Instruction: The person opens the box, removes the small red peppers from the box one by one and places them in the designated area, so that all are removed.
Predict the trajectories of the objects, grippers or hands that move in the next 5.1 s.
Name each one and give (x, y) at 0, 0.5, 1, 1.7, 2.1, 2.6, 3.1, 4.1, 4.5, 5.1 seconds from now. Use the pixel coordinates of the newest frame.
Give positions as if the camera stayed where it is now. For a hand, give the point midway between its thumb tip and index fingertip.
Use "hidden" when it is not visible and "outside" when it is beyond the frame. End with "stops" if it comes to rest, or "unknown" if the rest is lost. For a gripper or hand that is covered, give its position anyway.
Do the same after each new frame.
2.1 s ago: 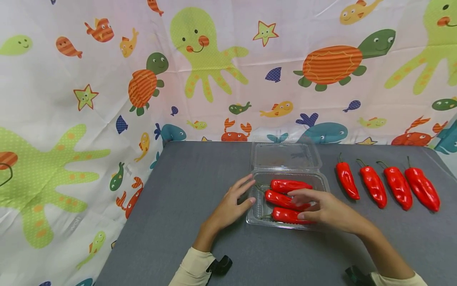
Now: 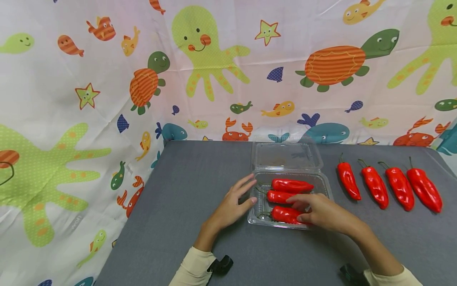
red pepper: (291, 216) (291, 213) (297, 205) (319, 200) (334, 204) (349, 211) (357, 221) (365, 234) stops
right hand: (292, 212) (292, 209) (297, 198) (320, 189) (336, 191) (350, 198) (358, 208) (365, 223) (365, 223) (367, 220)

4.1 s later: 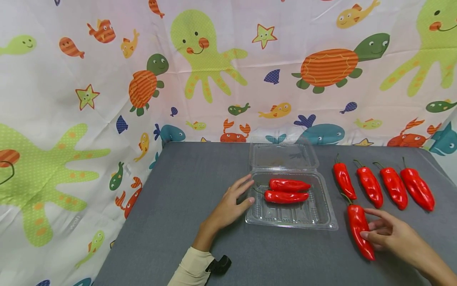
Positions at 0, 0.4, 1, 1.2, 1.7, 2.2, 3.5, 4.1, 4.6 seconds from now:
right hand: (361, 222) (360, 222) (363, 219) (365, 214) (359, 201) (340, 192) (296, 190) (289, 191) (285, 193)

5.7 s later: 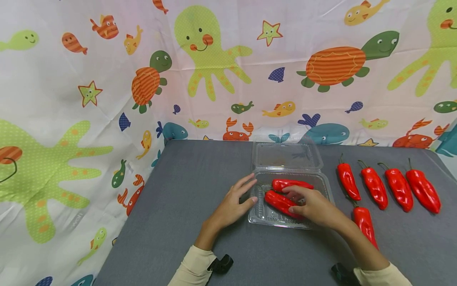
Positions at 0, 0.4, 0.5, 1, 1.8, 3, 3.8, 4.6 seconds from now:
red pepper: (284, 205) (284, 205) (284, 205) (288, 201) (307, 195) (359, 207) (385, 222) (391, 235)
right hand: (286, 200) (285, 202) (285, 202) (289, 198) (309, 189) (361, 199) (390, 218) (394, 233)

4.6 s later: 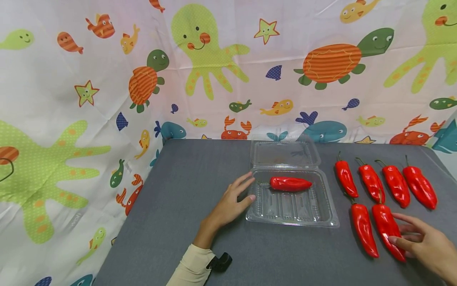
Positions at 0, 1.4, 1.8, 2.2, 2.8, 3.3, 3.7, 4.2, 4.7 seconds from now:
right hand: (391, 229) (394, 216) (382, 203) (371, 195) (341, 184) (318, 182) (305, 181) (294, 182) (290, 183)

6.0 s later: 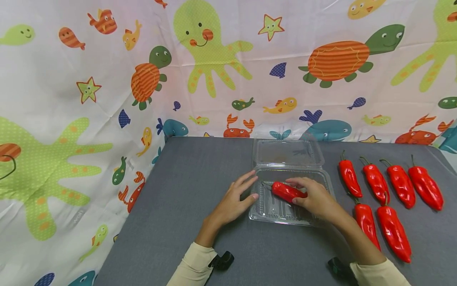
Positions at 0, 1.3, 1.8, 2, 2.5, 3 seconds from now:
red pepper: (290, 194) (302, 190) (324, 188) (334, 189) (362, 196) (393, 206)
right hand: (289, 191) (302, 185) (325, 183) (336, 183) (362, 190) (397, 198)

